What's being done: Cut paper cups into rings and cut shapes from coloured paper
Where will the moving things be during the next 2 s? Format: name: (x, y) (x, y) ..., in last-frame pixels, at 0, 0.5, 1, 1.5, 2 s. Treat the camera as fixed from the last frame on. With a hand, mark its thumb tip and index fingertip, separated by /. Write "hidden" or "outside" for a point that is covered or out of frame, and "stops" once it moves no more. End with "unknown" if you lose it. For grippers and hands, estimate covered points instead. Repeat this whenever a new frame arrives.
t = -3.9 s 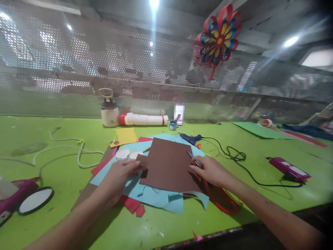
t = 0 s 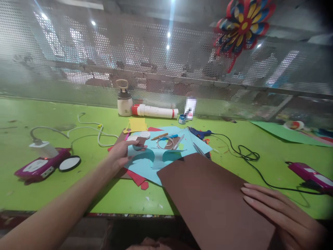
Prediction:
large brown paper sheet: hidden (182, 188) (178, 181) (183, 172) (185, 167)
small brown paper piece: (140, 142) (143, 145) (144, 145) (147, 147) (142, 143)
light blue paper sheet with cut-outs: (157, 154) (158, 150) (159, 149) (162, 149) (159, 147)
left hand: (139, 144)/(142, 142) (141, 146)/(143, 146) (145, 146)/(144, 147) (147, 148)/(146, 150) (142, 145)/(142, 145)

